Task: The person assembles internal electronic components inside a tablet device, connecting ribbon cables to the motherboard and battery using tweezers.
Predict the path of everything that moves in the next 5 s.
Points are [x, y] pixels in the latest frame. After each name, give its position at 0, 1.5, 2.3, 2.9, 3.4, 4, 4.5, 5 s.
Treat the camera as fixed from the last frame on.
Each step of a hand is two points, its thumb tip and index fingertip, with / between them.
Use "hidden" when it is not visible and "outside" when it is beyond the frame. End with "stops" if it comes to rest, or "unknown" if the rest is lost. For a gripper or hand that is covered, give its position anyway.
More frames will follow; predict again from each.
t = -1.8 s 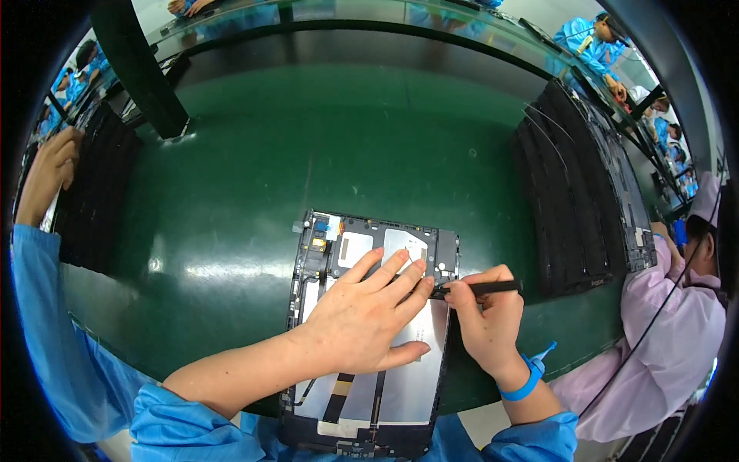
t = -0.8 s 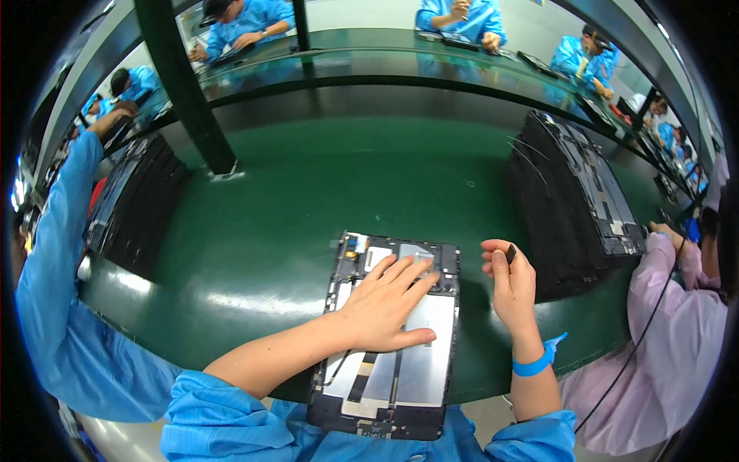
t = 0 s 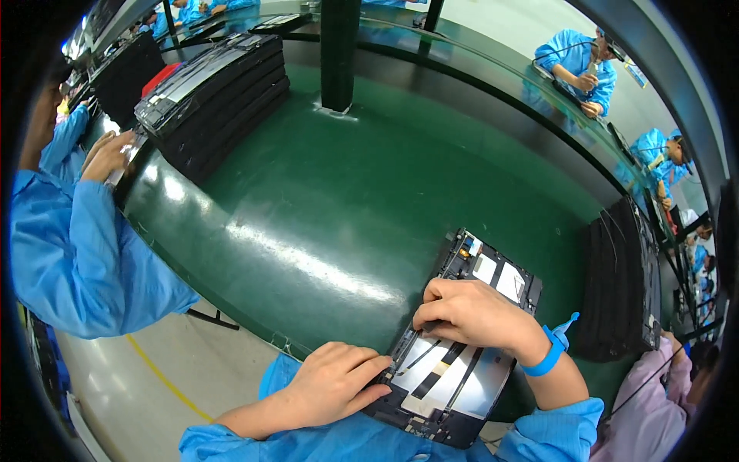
open tablet assembly: [462, 346] [466, 339] [465, 340] [464, 337] [464, 335] [466, 335] [461, 329] [458, 334]
black tweezers: hidden [420, 340] [424, 309] [437, 302] [431, 303] [462, 280] [455, 257] [445, 255]
left hand: [385, 390]/[388, 361] [389, 407]/[394, 365] [412, 395]/[409, 337] [410, 395]/[411, 332] [412, 394]/[409, 334] [410, 397]/[408, 334] [415, 381]/[414, 333] [437, 281]/[426, 264]
right hand: [429, 334]/[421, 323] [421, 348]/[416, 339] [420, 325]/[429, 313] [428, 319]/[433, 308] [430, 316]/[435, 311] [450, 289]/[455, 282] [451, 270]/[456, 264] [450, 269]/[453, 266]

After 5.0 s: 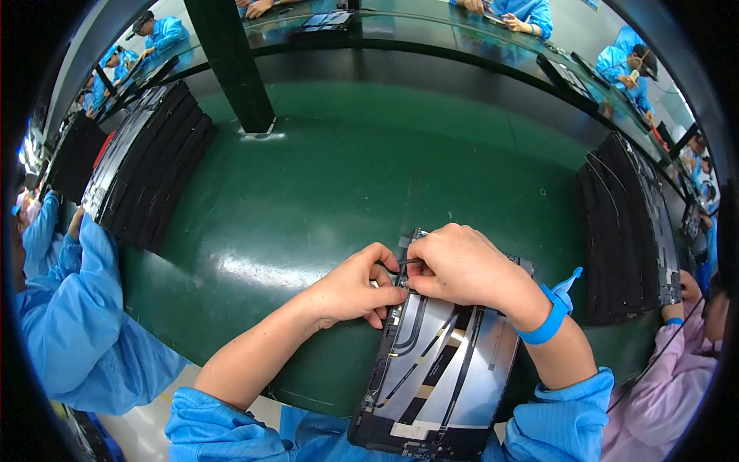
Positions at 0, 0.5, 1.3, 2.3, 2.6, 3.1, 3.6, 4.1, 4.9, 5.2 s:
open tablet assembly: [447, 344] [445, 345] [455, 343] [449, 344] [449, 339] [448, 338] [447, 340] [449, 343] [446, 339] [424, 272]
black tweezers: [411, 262] [411, 266] [454, 323] [469, 283] [451, 265] [440, 256] [432, 255] [437, 246] [498, 265] [515, 270]
left hand: [409, 294]/[395, 273] [404, 295]/[394, 273] [414, 293]/[403, 271] [408, 291]/[398, 269] [411, 296]/[400, 274] [411, 296]/[400, 274] [410, 322]/[409, 289] [411, 323]/[408, 290] [390, 409]/[394, 340] [393, 392]/[383, 330]
right hand: [420, 277]/[425, 271] [421, 278]/[427, 272] [424, 337]/[428, 326] [448, 281]/[447, 284] [443, 265]/[432, 250] [423, 278]/[441, 270] [422, 274]/[436, 265] [425, 265]/[433, 251] [520, 260]/[527, 270] [496, 273]/[495, 291]

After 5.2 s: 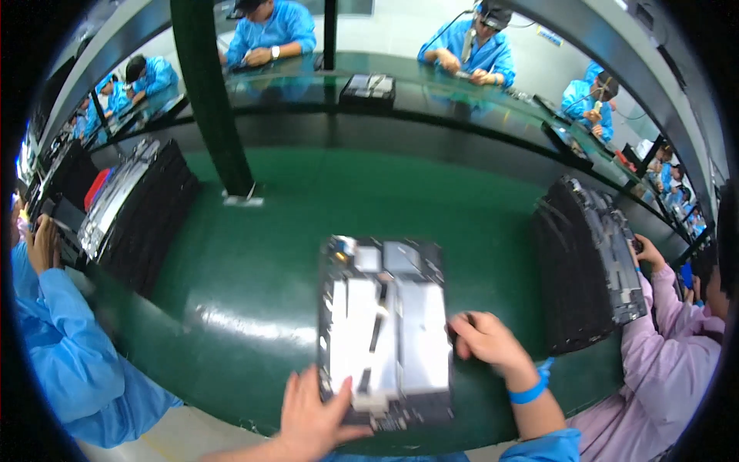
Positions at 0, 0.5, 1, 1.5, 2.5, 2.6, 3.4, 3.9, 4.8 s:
open tablet assembly: [385, 329] [397, 159] [366, 155] stops
open tablet assembly: [604, 248] [590, 260] [589, 254] [411, 362] [401, 383] [402, 384] [399, 391] [403, 388] [413, 388]
black tweezers: [469, 320] [642, 296] [643, 296] hidden hidden hidden hidden hidden hidden
left hand: [365, 436]/[350, 382] [384, 206]/[368, 162] [588, 306]/[563, 282] [351, 453]/[338, 391] outside/[338, 451] outside/[339, 454] [354, 333]/[342, 331] [356, 329]/[343, 324] [365, 353]/[346, 334]
right hand: [450, 325]/[452, 340] [641, 292]/[640, 297] [635, 286]/[628, 291] [456, 443]/[465, 418] [441, 296]/[453, 295] [444, 299]/[455, 298] [390, 311]/[397, 301] [396, 330]/[400, 316] [395, 329]/[401, 322]

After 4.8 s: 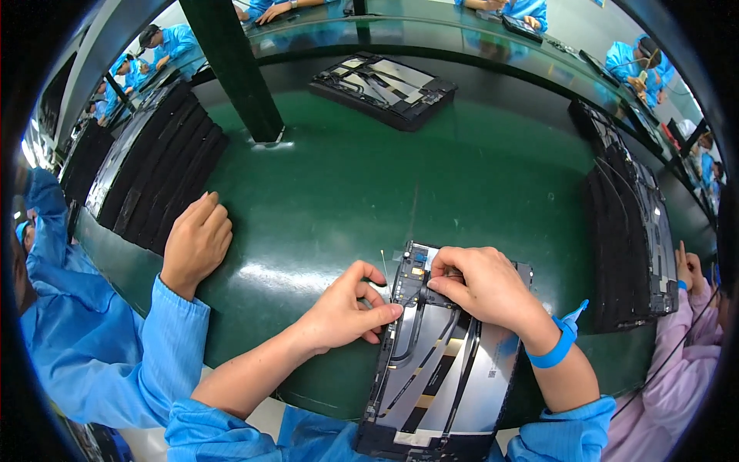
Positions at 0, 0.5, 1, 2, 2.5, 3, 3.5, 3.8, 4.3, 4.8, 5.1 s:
open tablet assembly: [448, 352] [453, 345] [453, 341] [448, 346] [449, 346] [457, 339] [451, 337] [452, 338] [454, 341] [448, 354] [451, 354]
left hand: [399, 308]/[381, 284] [403, 308]/[392, 276] [402, 309]/[391, 278] [401, 307]/[391, 279] [401, 309]/[390, 277] [399, 295]/[406, 209] [403, 297]/[460, 244] [399, 296]/[450, 228] [418, 288]/[475, 243] [419, 277]/[467, 225] [407, 284]/[463, 224]
right hand: [436, 282]/[444, 275] [437, 282]/[445, 277] [438, 284]/[448, 277] [437, 285]/[452, 279] [441, 304]/[458, 301] [436, 312]/[453, 311] [435, 313]/[448, 310] [433, 315]/[446, 312] [436, 314]/[447, 309] [465, 282]/[476, 280] [466, 298]/[477, 295]

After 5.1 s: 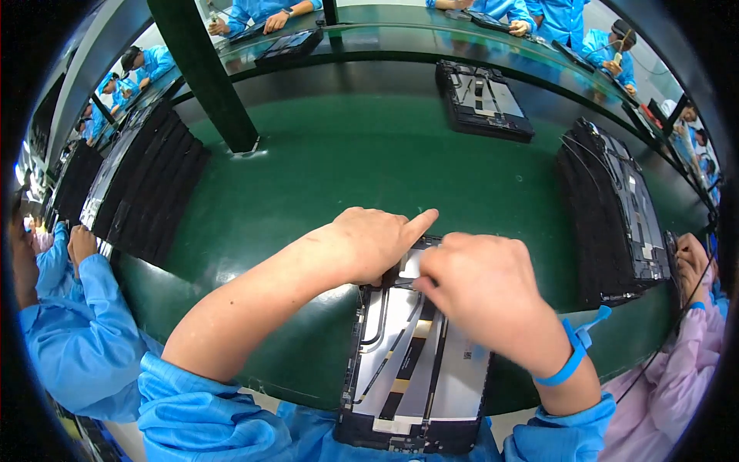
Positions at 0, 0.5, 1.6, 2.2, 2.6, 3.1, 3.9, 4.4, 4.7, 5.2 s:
left hand: [373, 275]/[425, 213] [388, 287]/[399, 254] [454, 319]/[413, 271] [460, 355]/[453, 313] [461, 355]/[469, 313] [457, 352]/[468, 311] [465, 343]/[471, 296] [461, 350]/[472, 294] stops
right hand: [427, 282]/[439, 278] [464, 295]/[477, 298] [459, 300]/[470, 299] [487, 307]/[504, 307] [486, 304]/[510, 305] [491, 307]/[503, 308] [491, 300]/[507, 298] [489, 297]/[494, 284] [488, 301]/[493, 284] [509, 276]/[514, 275]

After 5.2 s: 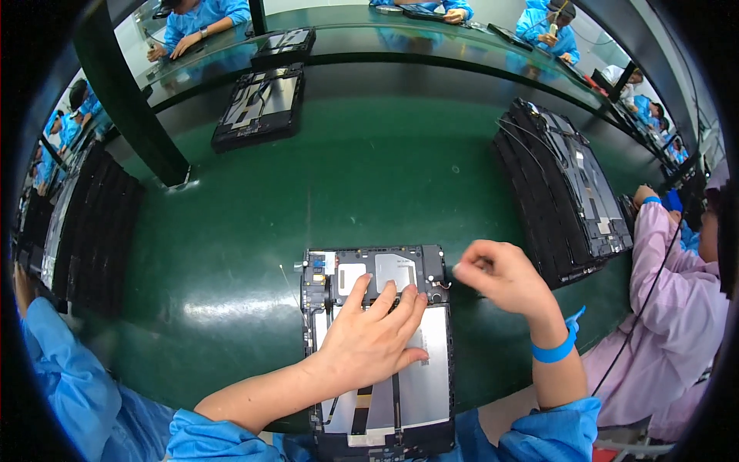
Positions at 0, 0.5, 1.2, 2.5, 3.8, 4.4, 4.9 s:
black tweezers: hidden [491, 280] [451, 259] [480, 294] [474, 302] [483, 288] [480, 299]
right hand: [457, 273]/[463, 270] [450, 294]/[454, 296] [423, 267]/[431, 264] [463, 300]/[473, 292] [443, 305]/[453, 296] [461, 285]/[469, 285] [447, 298]/[456, 295]

